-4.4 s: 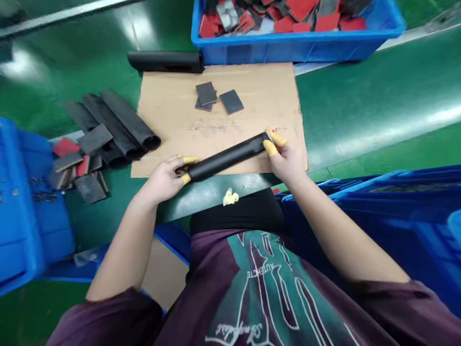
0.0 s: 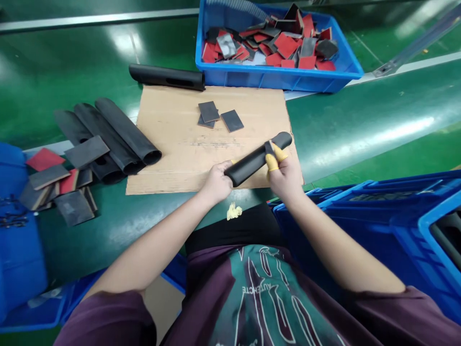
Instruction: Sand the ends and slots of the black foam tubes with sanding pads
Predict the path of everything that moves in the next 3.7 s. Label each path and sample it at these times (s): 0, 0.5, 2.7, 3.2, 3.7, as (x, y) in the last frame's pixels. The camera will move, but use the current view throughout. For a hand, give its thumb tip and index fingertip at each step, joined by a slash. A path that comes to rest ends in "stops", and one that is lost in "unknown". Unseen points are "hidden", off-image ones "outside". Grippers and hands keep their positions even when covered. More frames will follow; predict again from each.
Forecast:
red and gray sanding pad: (272, 149) (277, 145) hidden (276, 137) (261, 147)
left hand: (229, 183)/(238, 175) (230, 183)/(241, 173) (230, 187)/(242, 177) (229, 178)/(233, 168) (224, 176)/(232, 167)
right hand: (262, 159)/(257, 145) (271, 155)/(265, 142) unknown

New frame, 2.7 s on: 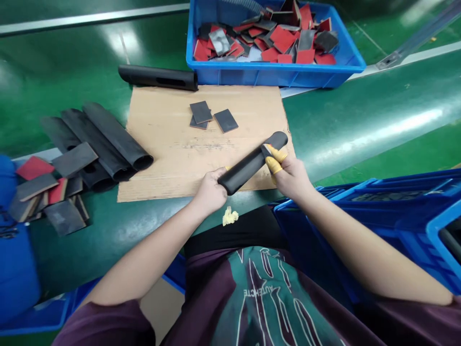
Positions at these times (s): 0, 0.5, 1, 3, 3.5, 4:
black slotted foam tube: (253, 162) (246, 155) (245, 157) (246, 156) (244, 154) (248, 155)
red and gray sanding pad: hidden (271, 137) (256, 147) (257, 146) (232, 170) (253, 151)
left hand: (223, 192)/(235, 182) (223, 182)/(227, 172) (217, 181)/(225, 170) (218, 187)/(225, 179) (220, 184)/(227, 177) (222, 188)/(229, 179)

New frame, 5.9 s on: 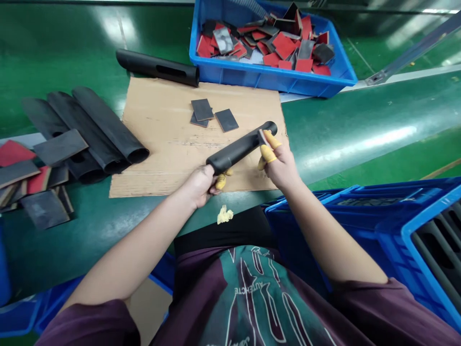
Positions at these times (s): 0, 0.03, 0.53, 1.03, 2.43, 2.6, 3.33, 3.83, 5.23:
black slotted foam tube: (241, 147) (242, 147) (232, 145) hidden (290, 145) (254, 157) (232, 171) (229, 170) (227, 169)
red and gray sanding pad: (264, 138) (269, 137) (320, 163) (322, 176) (381, 158) (340, 169) (274, 160) (270, 157) (271, 157)
left hand: (219, 167)/(227, 175) (218, 166)/(227, 174) (200, 164)/(201, 165) unknown
right hand: (257, 144)/(255, 132) (264, 144)/(258, 134) (351, 156)/(303, 163) (329, 177)/(308, 166) (379, 163)/(358, 150) (326, 174)/(333, 163) (267, 165)/(272, 148) (263, 162)/(266, 147) (264, 162)/(270, 151)

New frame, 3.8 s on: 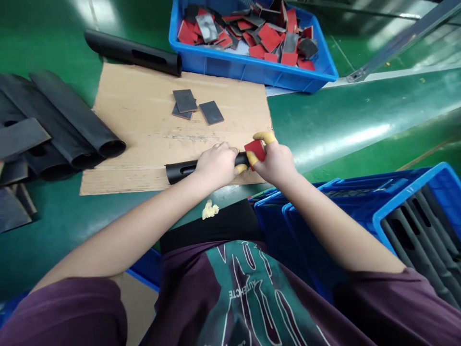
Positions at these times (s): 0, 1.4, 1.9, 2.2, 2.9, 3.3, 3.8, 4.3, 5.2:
red and gray sanding pad: (255, 151) (256, 151) (259, 164) (259, 151) (260, 156) (262, 156) (258, 150) (276, 157) (264, 157)
right hand: (248, 156)/(252, 141) (250, 156)/(255, 145) (249, 160)/(257, 151) (250, 155)/(258, 145) (250, 155)/(256, 145) (251, 154)/(258, 145) (250, 153)/(258, 145) (265, 150)/(275, 141) (257, 167)/(255, 149)

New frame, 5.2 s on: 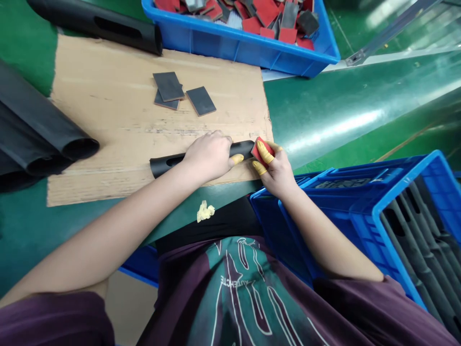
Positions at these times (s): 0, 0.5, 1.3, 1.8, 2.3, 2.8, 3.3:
black slotted foam tube: (204, 159) (205, 156) (205, 157) (207, 163) (211, 165) (211, 166) (221, 159)
red and gray sanding pad: (261, 151) (261, 150) (259, 141) (248, 151) (262, 143) (263, 145) (267, 133)
left hand: (237, 158)/(228, 150) (236, 156)/(227, 148) (237, 157)/(227, 149) (235, 162)/(230, 150) (235, 168)/(235, 157) (139, 170)/(153, 150) (183, 171)/(191, 167)
right hand: (255, 162)/(252, 142) (255, 161)/(253, 140) (252, 154)/(248, 137) (247, 154)/(241, 138) (257, 151)/(250, 140) (259, 154)/(257, 141) (261, 144)/(260, 129)

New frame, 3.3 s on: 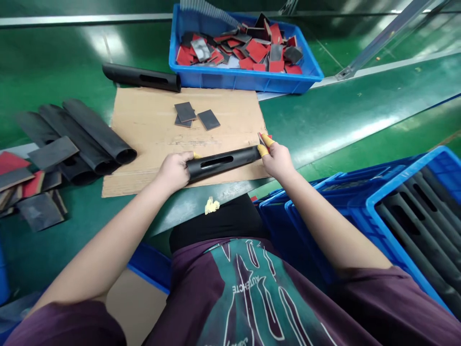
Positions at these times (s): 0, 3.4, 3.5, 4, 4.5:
red and gray sanding pad: (262, 140) (252, 135) (237, 146) (240, 144) (255, 136)
left hand: (194, 171)/(200, 168) (199, 174)/(204, 169) (200, 175)/(201, 170) (199, 175)/(201, 172) (199, 181)/(205, 174)
right hand: (257, 149)/(257, 137) (245, 147)/(241, 136) (236, 154)/(232, 141) (240, 147)/(235, 139) (248, 146)/(243, 139)

